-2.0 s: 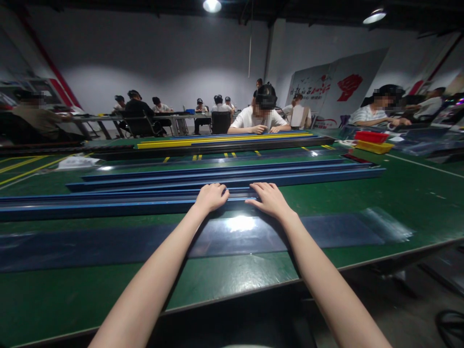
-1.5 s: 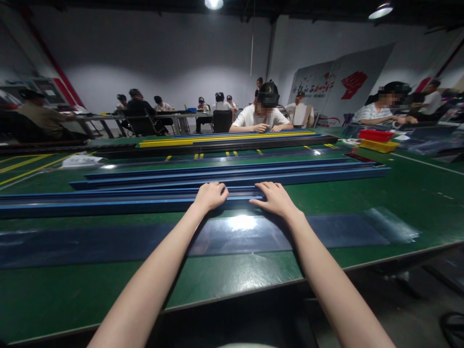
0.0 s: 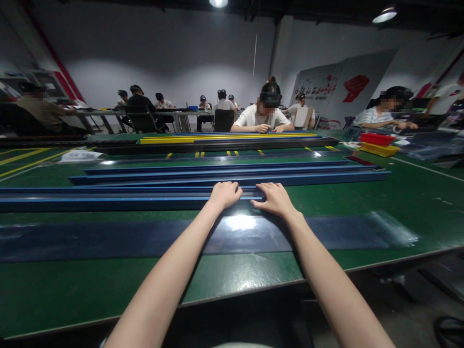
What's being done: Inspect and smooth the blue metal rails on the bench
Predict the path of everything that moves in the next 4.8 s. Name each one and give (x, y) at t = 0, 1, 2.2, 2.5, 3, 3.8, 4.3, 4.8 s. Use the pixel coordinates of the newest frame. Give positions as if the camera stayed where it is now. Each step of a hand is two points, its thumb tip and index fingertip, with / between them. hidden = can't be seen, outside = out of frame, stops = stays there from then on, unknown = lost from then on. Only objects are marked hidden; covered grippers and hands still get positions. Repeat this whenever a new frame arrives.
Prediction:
long clear plastic film strip: (174, 238) (174, 238) (174, 238) (174, 238) (174, 238) (174, 238) (166, 239) (169, 221)
left hand: (240, 188)/(236, 191) (234, 188)/(232, 191) (235, 189)/(232, 192) (235, 189)/(232, 192) (241, 188)/(241, 192) (239, 225)/(237, 220) (239, 219)/(238, 216) (241, 209)/(238, 208)
right hand: (252, 202)/(255, 188) (262, 202)/(264, 188) (271, 203)/(273, 206) (271, 203)/(273, 206) (271, 203)/(273, 206) (271, 203)/(271, 206) (270, 202)/(271, 205) (267, 196)/(272, 202)

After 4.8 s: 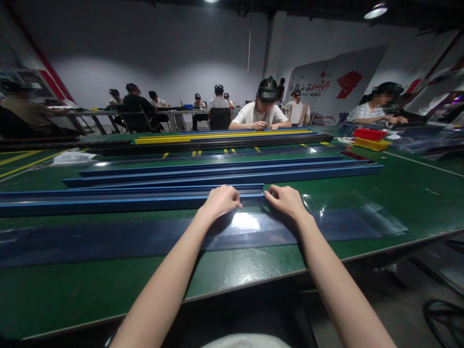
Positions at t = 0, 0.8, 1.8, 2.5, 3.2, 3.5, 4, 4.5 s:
long clear plastic film strip: (171, 217) (165, 200) (163, 202) (157, 202) (155, 203) (151, 202) (145, 201) (141, 201)
left hand: (240, 206)/(237, 205) (233, 184)/(232, 182) (233, 189)/(232, 187) (234, 190)/(232, 184) (229, 188)/(232, 188) (230, 187)/(233, 190) (222, 186)/(222, 187) (224, 187)/(226, 186)
right hand: (265, 192)/(270, 198) (247, 199)/(242, 187) (251, 191)/(249, 185) (250, 186)/(256, 189) (245, 183)/(248, 188) (240, 186)/(241, 190) (255, 182)/(257, 188) (244, 185)/(246, 191)

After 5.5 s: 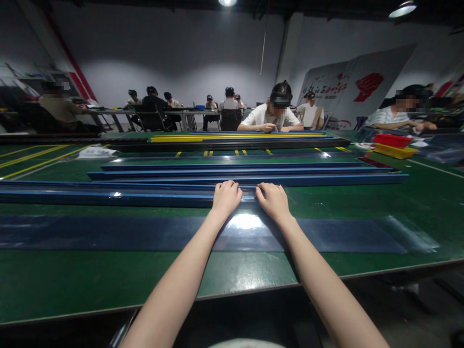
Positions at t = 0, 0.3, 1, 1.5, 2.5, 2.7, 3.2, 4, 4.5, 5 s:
left hand: (239, 189)/(239, 188) (239, 189)/(239, 189) (239, 189)/(237, 187) (242, 188)/(241, 187) (246, 192)/(242, 188) (248, 192)/(243, 187) (255, 199)/(247, 185) (257, 198)/(249, 188) (256, 197)/(249, 189) (238, 191)/(240, 189)
right hand: (257, 189)/(257, 192) (258, 189)/(258, 192) (277, 185)/(276, 190) (271, 186)/(270, 191) (271, 188)/(270, 190) (272, 188)/(271, 189) (273, 188)/(273, 189) (271, 187)/(271, 191) (270, 184)/(268, 186) (277, 185)/(275, 187)

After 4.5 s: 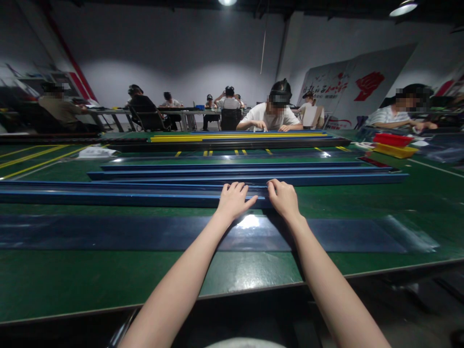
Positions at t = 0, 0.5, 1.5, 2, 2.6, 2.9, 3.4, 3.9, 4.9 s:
left hand: (256, 196)/(249, 189) (238, 190)/(239, 189) (249, 190)/(246, 190) (251, 190)/(246, 191) (252, 191)/(248, 189) (249, 188)/(243, 190) (253, 193)/(248, 188) stops

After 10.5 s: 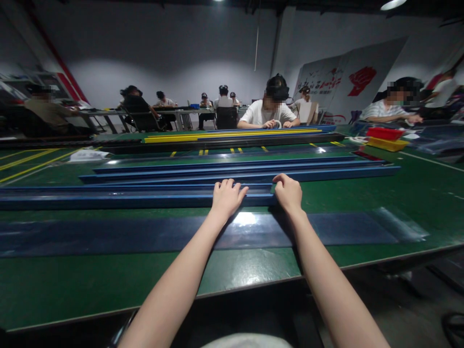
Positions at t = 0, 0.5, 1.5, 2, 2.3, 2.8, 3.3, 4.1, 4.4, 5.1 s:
long clear plastic film strip: (138, 193) (141, 193) (146, 196) (147, 196) (149, 196) (150, 196) (150, 196) (150, 193) (149, 194) (147, 197)
left hand: (247, 188)/(241, 188) (254, 194)/(248, 188) (260, 203)/(253, 192) (258, 205)/(250, 193) (258, 205)/(250, 195) (257, 205)/(251, 195) (254, 206)/(252, 196) (254, 206)/(251, 198) (254, 206)/(251, 199) (255, 205)/(251, 202)
right hand: (280, 183)/(272, 182) (279, 182)/(270, 186) (277, 185)/(272, 192) (276, 191)/(273, 196) (281, 195)/(277, 196) (283, 193)/(281, 196) (277, 179)/(276, 196) (270, 187)/(277, 197) (270, 189)/(278, 197) (271, 191)/(276, 196)

